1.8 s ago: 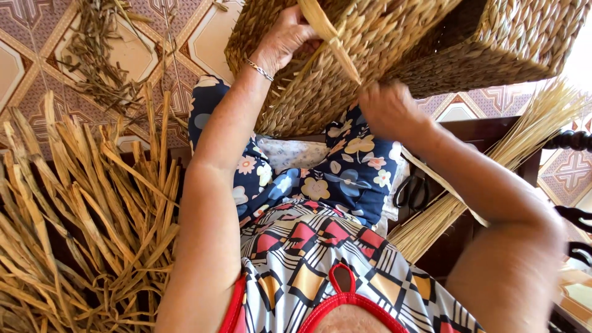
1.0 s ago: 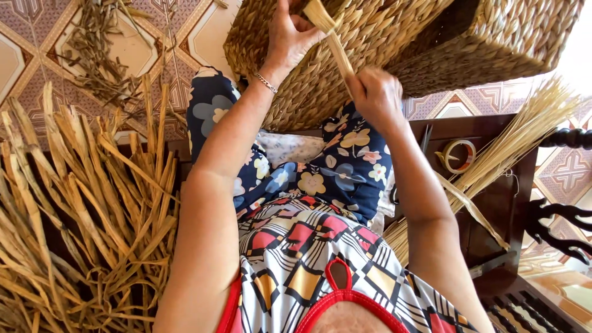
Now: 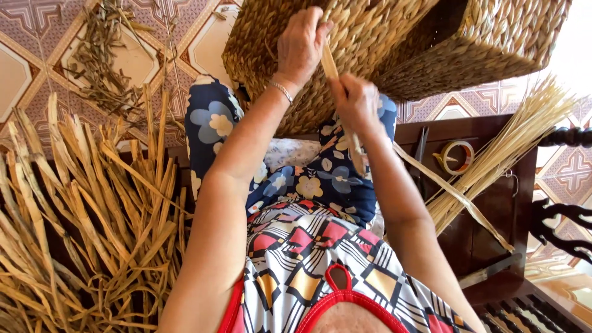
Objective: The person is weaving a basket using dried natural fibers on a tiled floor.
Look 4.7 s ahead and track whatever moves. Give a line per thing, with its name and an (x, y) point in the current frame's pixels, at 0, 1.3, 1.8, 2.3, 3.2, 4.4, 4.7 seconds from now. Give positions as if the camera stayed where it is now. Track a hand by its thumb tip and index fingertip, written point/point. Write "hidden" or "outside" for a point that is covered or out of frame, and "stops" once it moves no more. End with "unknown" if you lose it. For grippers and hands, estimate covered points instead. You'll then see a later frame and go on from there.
flat dried fiber strip: (342, 102) (311, 17) hidden hidden (313, 16) stops
left hand: (332, 20)/(319, 17) (305, 3)/(307, 18) unknown
right hand: (331, 78)/(342, 93) (329, 21)/outside (324, 40)/(342, 26) (324, 38)/(336, 41) (332, 40)/(336, 37) (322, 45)/(327, 39) (333, 43)/(335, 45)

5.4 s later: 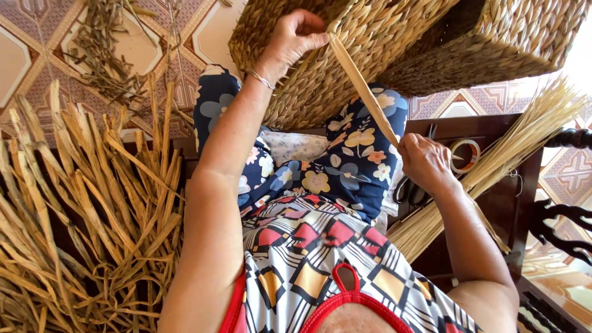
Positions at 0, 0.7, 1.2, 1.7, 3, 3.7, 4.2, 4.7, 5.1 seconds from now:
flat dried fiber strip: (364, 90) (331, 95) (305, 97) (296, 17) (306, 15) (306, 12) (308, 13) stops
left hand: (326, 38)/(321, 24) (320, 32)/(316, 34) (330, 54)/(317, 35) outside/(268, 5) (306, 20)/(308, 11) (319, 28)/(322, 14) (319, 22)/(321, 12) (317, 31)/(324, 17) (323, 32)/(327, 18)
right hand: (399, 147)/(404, 144) (327, 72)/(337, 89) (310, 79)/(319, 91) (331, 29)/outside (329, 34)/(334, 32) (326, 35)/(330, 28) (323, 38)/(328, 29) (326, 37)/(331, 32) (326, 32)/(329, 34)

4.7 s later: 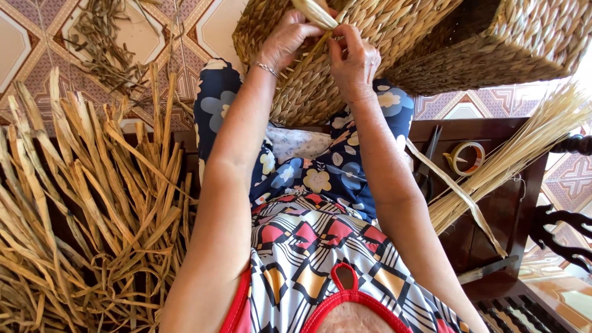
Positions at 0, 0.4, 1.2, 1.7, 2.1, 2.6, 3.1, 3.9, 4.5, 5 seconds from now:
flat dried fiber strip: (314, 13) (318, 11) (318, 13) (310, 11) (312, 11) (318, 11) (339, 75) (309, 83) (328, 97) (309, 92)
left hand: (322, 30)/(330, 16) (330, 32)/(334, 17) (321, 30)/(329, 18) (324, 27)/(324, 15) (321, 20)/(328, 20) (316, 27)/(322, 9) (322, 13)/(323, 3) (323, 19)/(321, 20) (324, 33)/(321, 37) (326, 61)/(314, 32)
right hand: (332, 37)/(337, 32) (333, 31)/(335, 34) (331, 36)/(335, 36) (331, 34)/(335, 34) (330, 31)/(334, 34) (336, 35)/(337, 39) (359, 131)/(361, 131) (329, 47)/(327, 63) (324, 75)/(331, 84) (312, 85)/(324, 96)

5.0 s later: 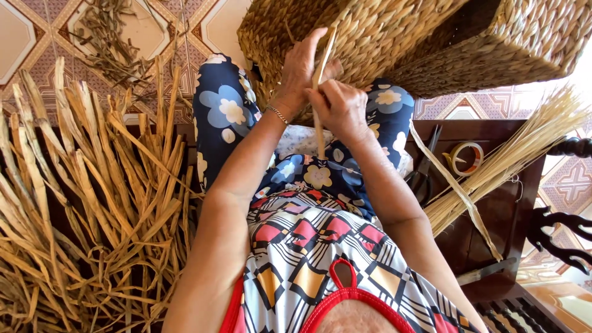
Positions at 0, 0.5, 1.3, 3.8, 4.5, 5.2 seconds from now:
woven basket with unfinished yellow rim: (338, 48) (342, 39) (319, 42) (378, 122) (364, 115) (364, 111)
flat dried fiber strip: (316, 91) (280, 13) outside (392, 54) (402, 78) (408, 82)
left hand: (335, 59)/(324, 30) (310, 9)/(315, 13) outside (356, 28)/(359, 8) (403, 103)/(407, 87) (401, 96)/(406, 81)
right hand: (320, 83)/(332, 95) (375, 46)/(422, 39) outside (423, 121)/(447, 92) (413, 116)/(469, 82) (414, 112)/(429, 109)

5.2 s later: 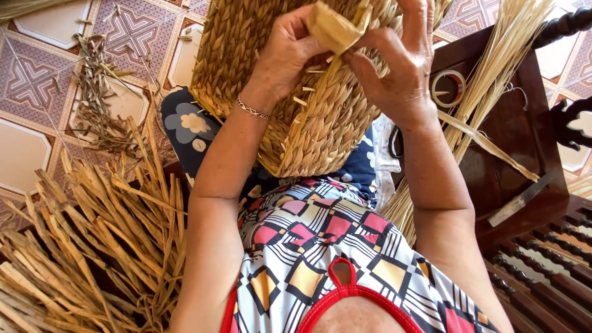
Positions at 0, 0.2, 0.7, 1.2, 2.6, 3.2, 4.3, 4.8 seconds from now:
flat dried fiber strip: (333, 28) (343, 34) (382, 98) (371, 104) (301, 35) (318, 35) (345, 68) (363, 109)
left hand: (336, 44)/(335, 28) (334, 46)/(340, 18) (353, 66)/(353, 38) (339, 60)/(334, 25) (265, 30)/outside (325, 64)/(327, 37) (319, 51)/(325, 32) (350, 82)/(340, 50)
right hand: (351, 53)/(360, 43) (373, 59)/(385, 63) (426, 141)/(434, 141) (361, 89)/(376, 108) (344, 65)/(348, 19) (354, 68)/(353, 23) (384, 95)/(390, 99) (386, 136)/(376, 113)

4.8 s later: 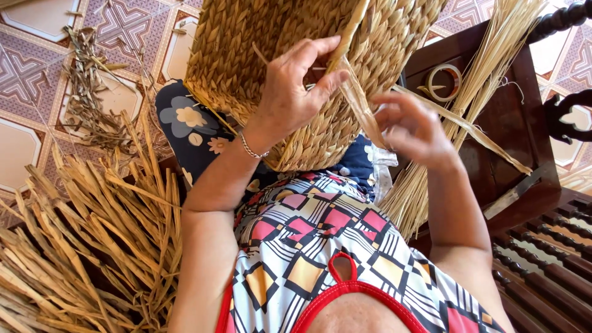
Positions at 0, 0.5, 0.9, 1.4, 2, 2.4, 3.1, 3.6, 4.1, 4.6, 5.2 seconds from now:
woven basket with unfinished yellow rim: (303, 70) (302, 73) (299, 72) (298, 73) (296, 79) (295, 80) (297, 80) (294, 78) (296, 79) (297, 82) (296, 84)
flat dried fiber strip: (362, 104) (345, 106) (357, 107) (285, 47) (302, 48) (309, 50) (315, 56) (313, 53) (324, 66) (336, 111) (334, 112)
left hand: (349, 76)/(339, 42) (343, 64)/(333, 53) (328, 80)/(328, 63) (294, 46)/(307, 56) (273, 47)/(272, 21) (311, 71)/(315, 48) (322, 73)/(322, 53) (321, 69)/(320, 45) (312, 74)/(323, 58) (322, 104)/(316, 68) (325, 99)/(314, 99)
right hand: (384, 132)/(375, 107) (341, 114)/(356, 133) (358, 108)/(369, 128) (339, 52)/(342, 32) (336, 77)/(343, 38) (337, 79)/(344, 38) (339, 79)/(344, 39) (339, 76)/(356, 34) (337, 93)/(349, 99) (358, 141)/(361, 141) (327, 124)/(341, 141)

